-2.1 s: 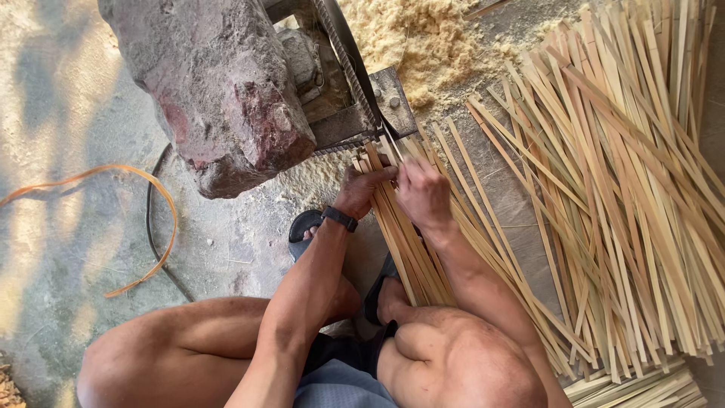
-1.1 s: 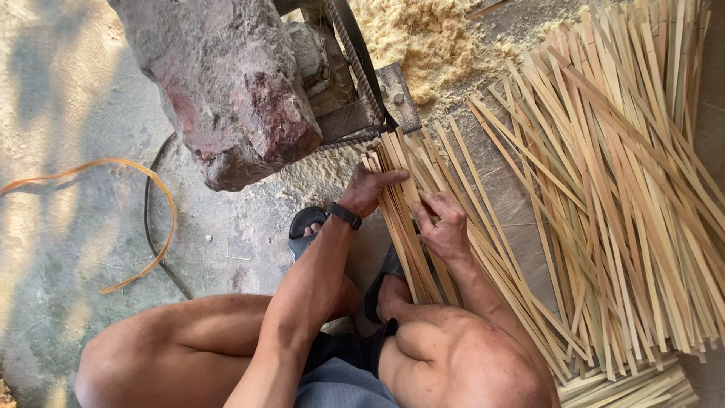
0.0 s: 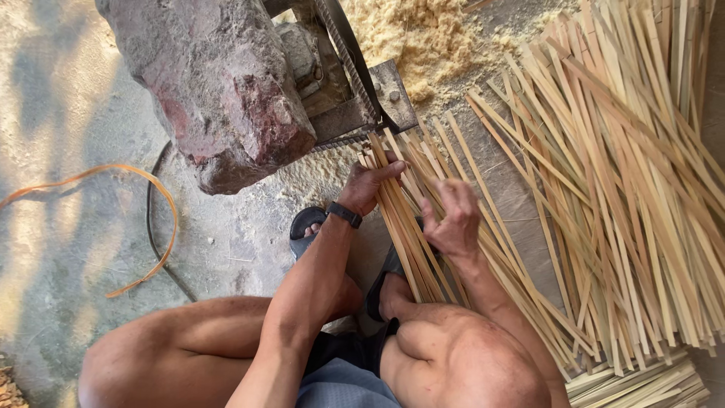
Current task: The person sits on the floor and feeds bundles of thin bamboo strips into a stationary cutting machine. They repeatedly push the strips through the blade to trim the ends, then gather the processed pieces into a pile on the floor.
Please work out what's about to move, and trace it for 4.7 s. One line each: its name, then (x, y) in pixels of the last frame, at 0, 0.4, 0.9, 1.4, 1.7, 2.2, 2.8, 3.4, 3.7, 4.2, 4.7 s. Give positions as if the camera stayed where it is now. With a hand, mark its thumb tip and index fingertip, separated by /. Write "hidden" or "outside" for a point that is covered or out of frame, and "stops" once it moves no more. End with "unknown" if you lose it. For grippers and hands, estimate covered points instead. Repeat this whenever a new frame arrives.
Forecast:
right hand: (429, 198)/(437, 187) (398, 152)/(400, 143) (418, 182)/(420, 173) (409, 167)/(411, 162) (417, 181)/(417, 174) (429, 189)/(436, 175) (393, 152)/(397, 145) (410, 168)/(409, 165) (404, 164)/(404, 163) (402, 159)/(403, 155) (412, 217)/(414, 201)

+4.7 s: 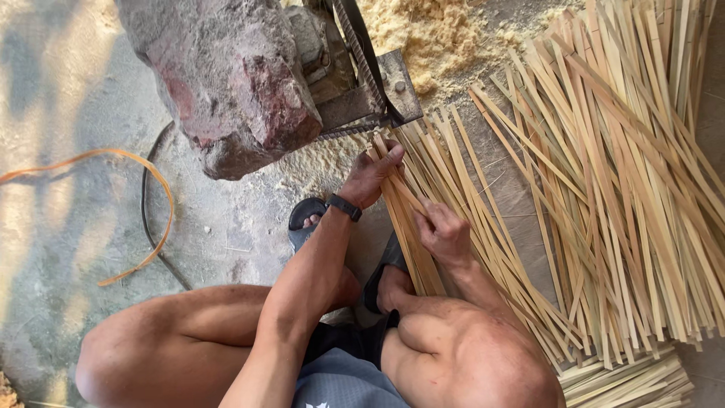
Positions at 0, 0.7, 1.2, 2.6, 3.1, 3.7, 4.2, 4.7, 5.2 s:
left hand: (397, 151)/(400, 147) (396, 153)/(396, 152) (391, 153)/(397, 143) (397, 165)/(398, 160) (395, 158)/(396, 150) (390, 148)/(393, 151) (399, 167)/(400, 146) (400, 157)/(401, 149) (394, 157)/(391, 152)
right hand: (416, 208)/(418, 192) (408, 147)/(408, 144) (428, 187)/(428, 179) (407, 150)/(408, 154) (412, 203)/(413, 198) (409, 152)/(409, 145) (413, 164)/(416, 154) (422, 203)/(430, 186) (401, 143)/(403, 136)

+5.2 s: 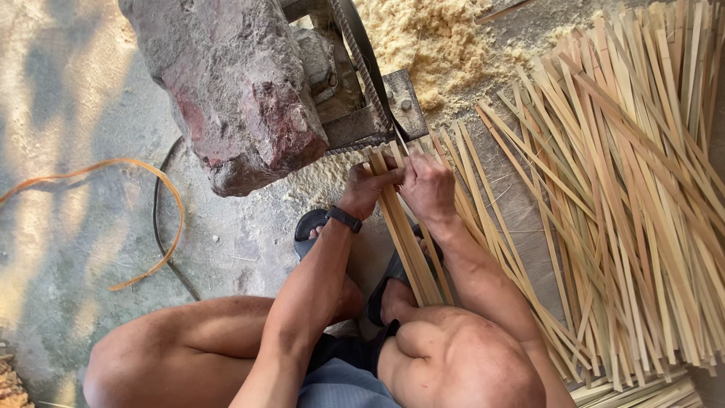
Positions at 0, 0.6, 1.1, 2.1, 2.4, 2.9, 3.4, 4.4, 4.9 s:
left hand: (401, 173)/(398, 168) (401, 182)/(400, 171) (407, 175)/(413, 166) (398, 175)/(406, 169) (402, 172)/(403, 169) (407, 184)/(411, 167) (402, 172)/(400, 165) stops
right hand: (408, 159)/(410, 152) (413, 166)/(414, 156) (428, 206)/(426, 197) (426, 189)/(429, 183) (406, 158)/(409, 151) (431, 185)/(432, 176) (432, 210)/(440, 199) (431, 199)/(433, 189) (428, 183)/(431, 175)

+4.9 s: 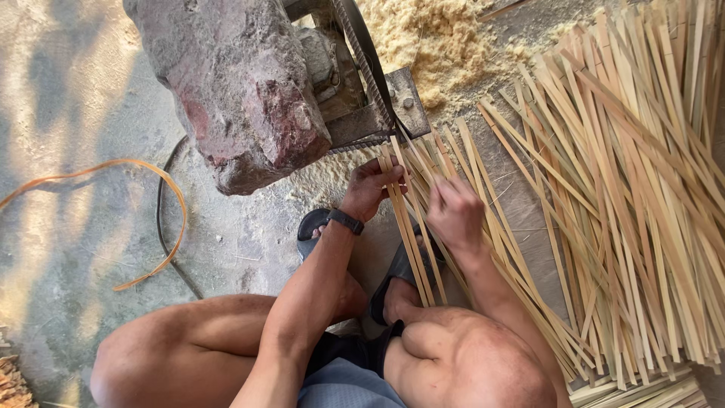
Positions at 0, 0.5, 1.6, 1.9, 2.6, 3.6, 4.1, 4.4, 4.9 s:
bundle of thin bamboo strips: (413, 243) (411, 239) (424, 246) (431, 243) (423, 185) hidden hidden hidden hidden
bunch of trimmed bamboo strips: (505, 255) (505, 255) (505, 255) (505, 255) (505, 255) (488, 279) (606, 250) (626, 238) (633, 241)
left hand: (396, 169)/(399, 163) (400, 178)/(403, 162) (398, 173)/(406, 168) (401, 171)/(410, 167) (409, 155)/(429, 164) (421, 213)/(425, 210) (408, 206)/(411, 201) (402, 211)/(404, 206) (397, 215)/(398, 210)
right hand: (429, 180)/(432, 172) (412, 164)/(415, 149) (441, 206)/(436, 201) (448, 207)/(453, 197) (420, 174)/(421, 167) (468, 282)/(493, 259) (587, 256)/(622, 234) (576, 237)/(671, 205) (563, 253)/(630, 214)

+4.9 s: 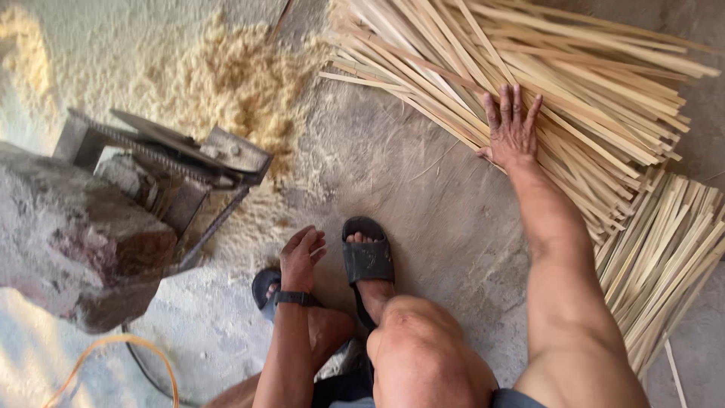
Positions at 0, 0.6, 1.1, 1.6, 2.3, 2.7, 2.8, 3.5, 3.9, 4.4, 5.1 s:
thick bundle of bamboo strips: (640, 272) (640, 272) (640, 272) (640, 272) (720, 330) outside outside outside (700, 317) (651, 281) (441, 202)
left hand: (311, 233)/(313, 227) (339, 234)/(340, 226) (467, 250)/(466, 243) (605, 296)/(578, 285) (626, 303)/(568, 275) (644, 319)/(617, 307) (636, 319)/(617, 311) (623, 330)/(622, 320) (595, 304)/(590, 288) (637, 207)/(633, 187) (510, 236)/(486, 159)
right hand: (474, 160)/(489, 93) (465, 196)/(503, 150) (622, 322)/(702, 340) (613, 304)/(673, 322) (631, 304)/(669, 313) (629, 314)/(615, 318) (627, 326)/(617, 323) (624, 357)/(615, 353) (630, 339)/(640, 339) (555, 288)/(556, 257) (410, 264)/(405, 205)

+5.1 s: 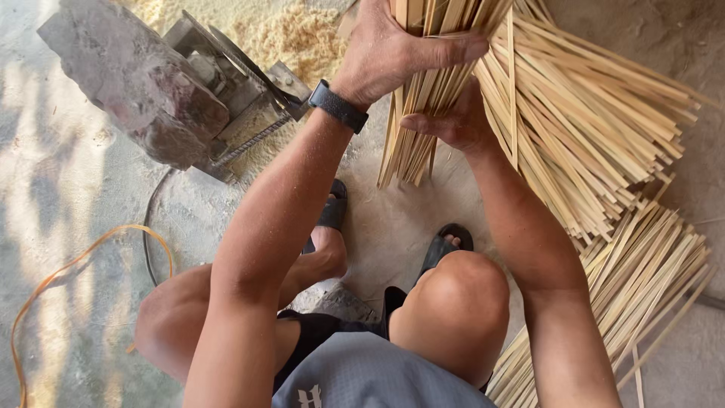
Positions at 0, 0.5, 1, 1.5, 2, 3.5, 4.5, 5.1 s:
thick bundle of bamboo strips: (436, 62) (450, 46) (424, 141) (377, 206) (362, 198) (359, 194) (356, 185) (357, 192)
single bamboo strip: hidden hidden hidden hidden hidden (341, 142) (354, 134) (370, 137)
left hand: (473, 58)/(466, 5) (507, 19)/outside (305, 40)/(331, 17) (331, 153)/(341, 154) (322, 148)/(332, 148) (310, 137)/(317, 137) stops
right hand: (405, 124)/(412, 83) (401, 109)/(424, 60) (433, 193)/(434, 168) (359, 167)/(361, 159) (342, 163)/(344, 157) (335, 144)/(338, 144) (334, 140)/(335, 127) (315, 116)/(320, 127)

